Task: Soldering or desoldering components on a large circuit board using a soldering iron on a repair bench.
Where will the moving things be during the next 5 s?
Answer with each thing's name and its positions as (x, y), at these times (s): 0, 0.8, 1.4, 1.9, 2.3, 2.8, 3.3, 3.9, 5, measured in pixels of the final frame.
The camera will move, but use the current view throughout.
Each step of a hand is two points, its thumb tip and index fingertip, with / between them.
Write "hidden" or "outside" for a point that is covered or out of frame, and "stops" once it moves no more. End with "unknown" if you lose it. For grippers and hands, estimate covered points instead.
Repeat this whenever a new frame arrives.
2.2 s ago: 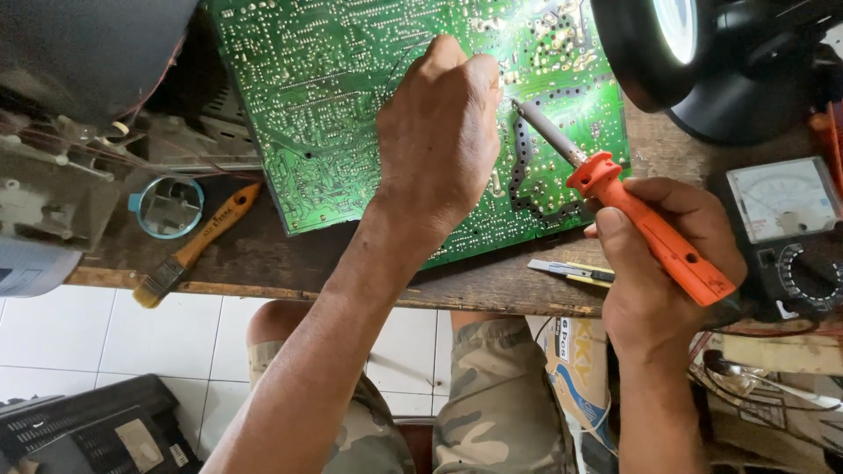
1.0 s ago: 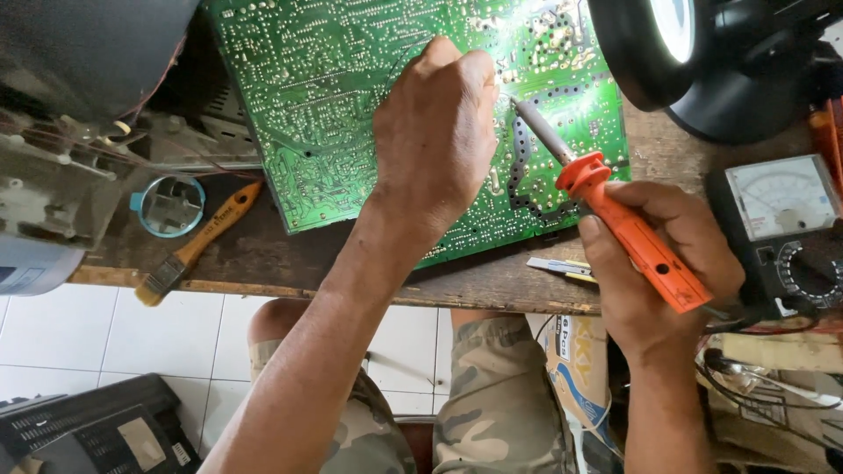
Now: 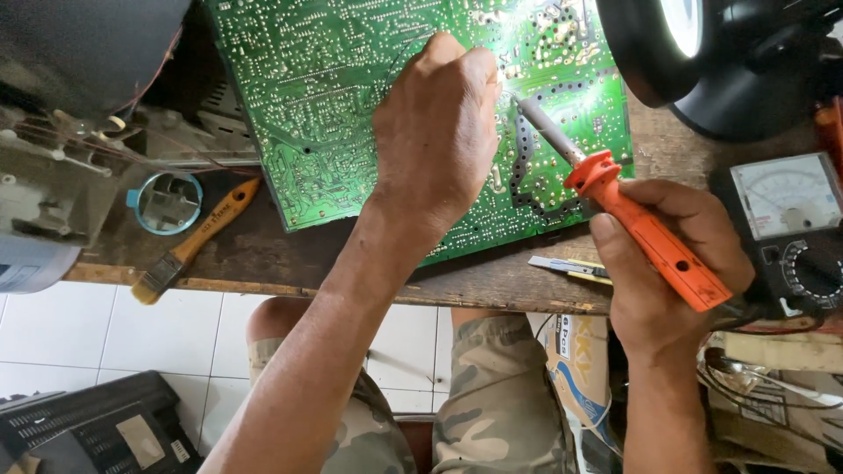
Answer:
left hand: (484, 85)/(469, 114) (480, 97)/(476, 112) (477, 87)/(470, 114) (477, 93)/(472, 114) (481, 94)/(476, 110) (478, 95)/(475, 108) (465, 92)/(470, 111) (474, 82)/(473, 101) (478, 87)/(472, 102)

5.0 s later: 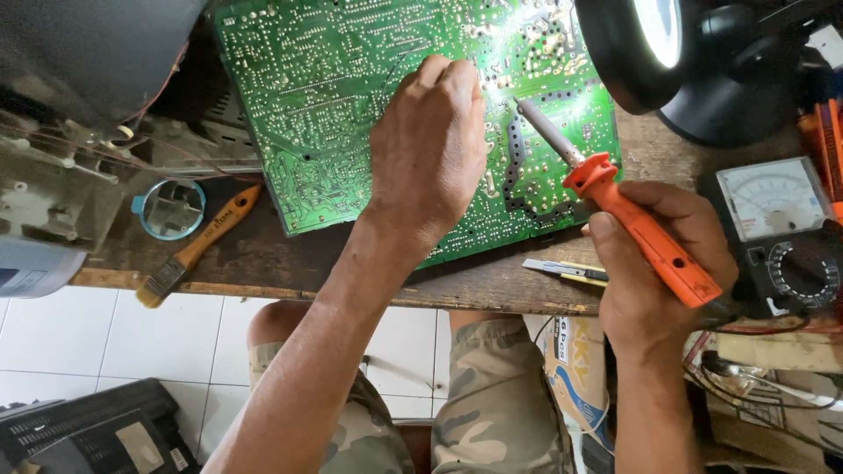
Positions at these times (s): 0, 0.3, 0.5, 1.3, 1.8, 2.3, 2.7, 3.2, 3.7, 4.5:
orange-handled soldering iron: (603, 191) (597, 200) (594, 200) (585, 204) (583, 204) (580, 203) (578, 204) (611, 198) (607, 199) (600, 198)
left hand: (473, 100)/(467, 115) (484, 105)/(472, 119) (481, 111)/(473, 124) (479, 114)/(474, 119) (477, 107)/(475, 108) (477, 113)/(475, 112) (481, 115)/(476, 113) (470, 95)/(462, 98) (476, 112)/(476, 112) (481, 113)/(480, 112)
right hand: (604, 220)/(630, 192) (599, 225)/(623, 200) (594, 226)/(619, 198) (583, 227)/(609, 200) (582, 228)/(609, 201) (580, 227)/(603, 202) (577, 229)/(601, 202) (603, 228)/(634, 201) (607, 225)/(634, 199) (599, 222)/(623, 198)

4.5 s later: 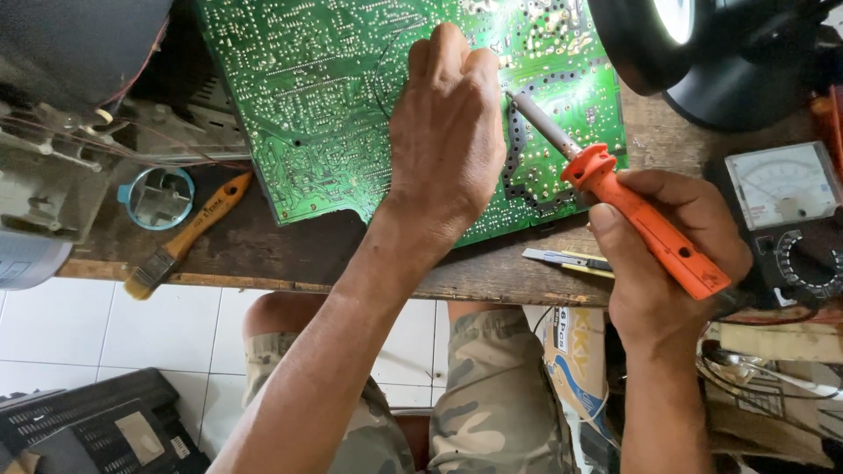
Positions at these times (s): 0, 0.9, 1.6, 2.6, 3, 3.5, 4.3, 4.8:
orange-handled soldering iron: (605, 183) (642, 212) (617, 200) (583, 184) (579, 186) stops
blue spool of solder wire: hidden (416, 171) (403, 190) hidden hidden hidden hidden hidden
left hand: (482, 95)/(480, 94) (431, 149)/(426, 165) (428, 174)/(421, 179) (459, 104)/(444, 118) stops
right hand: (603, 208)/(628, 184) (647, 244)/(672, 210) (632, 226)/(642, 198) (590, 207)/(610, 180) (583, 208)/(605, 182) stops

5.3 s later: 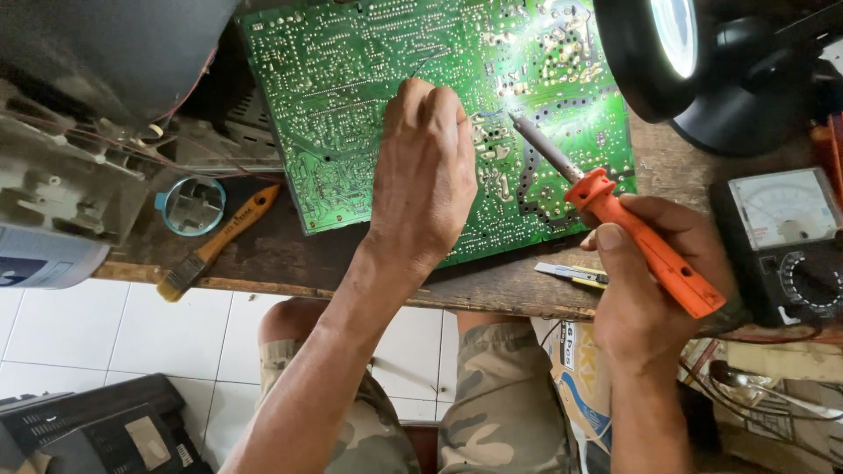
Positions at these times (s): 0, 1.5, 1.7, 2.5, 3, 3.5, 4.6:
orange-handled soldering iron: (605, 205) (578, 204) (579, 203) (598, 212) (586, 210) (582, 213) (582, 205)
right hand: (606, 230)/(632, 203) (585, 226)/(603, 202) (589, 226)/(605, 202) (605, 236)/(630, 208) (591, 234)/(612, 207) (587, 238)/(609, 210) (586, 231)/(608, 202)

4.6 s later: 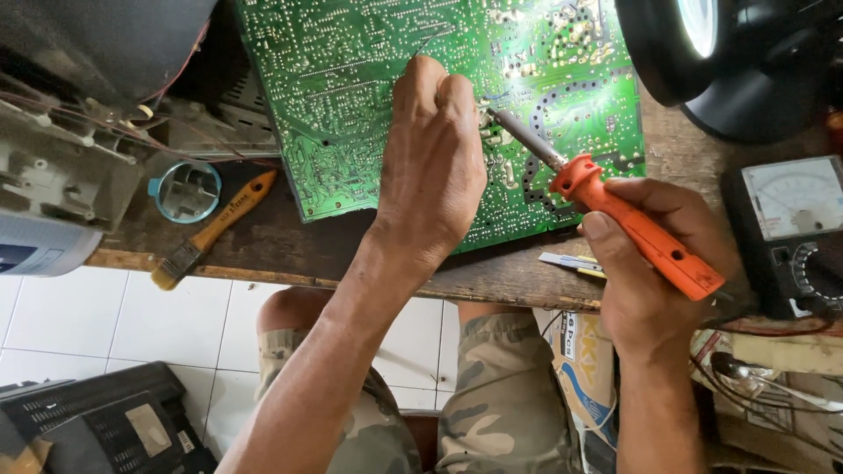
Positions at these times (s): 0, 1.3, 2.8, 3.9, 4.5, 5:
orange-handled soldering iron: (593, 192) (638, 188) (635, 245) (600, 246) (627, 230) (638, 219)
blue spool of solder wire: hidden (445, 175) hidden (514, 288) (515, 317) (500, 286)
left hand: (461, 111)/(461, 120) (456, 159)/(452, 169) (473, 101)/(476, 120) (557, 278)/(551, 287) (518, 312)/(552, 311) (548, 282)/(550, 284)
right hand: (597, 219)/(621, 189) (644, 219)/(665, 181) (627, 274)/(661, 249) (571, 285)/(594, 256) (594, 264)/(619, 242) (606, 255)/(634, 227)

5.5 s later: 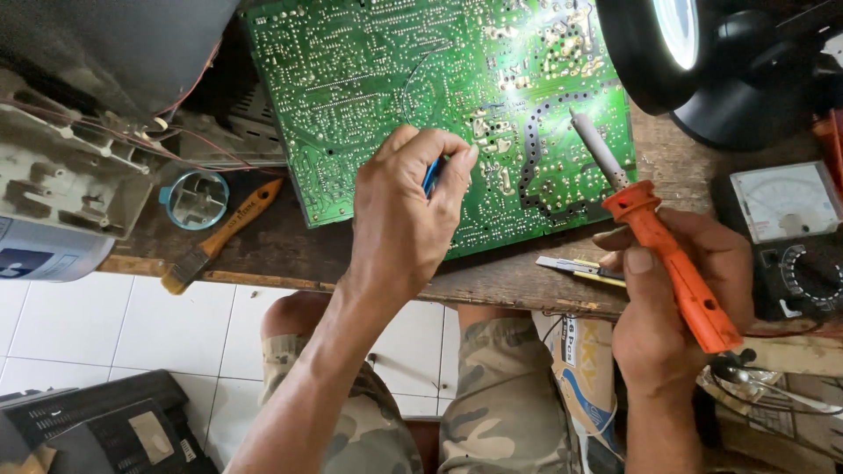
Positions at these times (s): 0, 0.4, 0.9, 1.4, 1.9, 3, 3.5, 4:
orange-handled soldering iron: (643, 221) (611, 213) (597, 215) (591, 211) (590, 211) stops
blue spool of solder wire: (432, 175) (441, 153) (446, 152) hidden hidden hidden hidden hidden
left hand: (471, 155)/(466, 168) (467, 132)/(464, 144) (472, 132)/(464, 142) (474, 131)/(466, 142) (474, 129)/(467, 144) (479, 131)/(470, 145) stops
right hand: (638, 254)/(669, 218) (612, 245)/(645, 218) (602, 245)/(627, 219) (596, 240)/(619, 214) (596, 240)/(616, 216) (601, 237)/(614, 222) (594, 243)/(617, 218) (585, 251)/(615, 221)

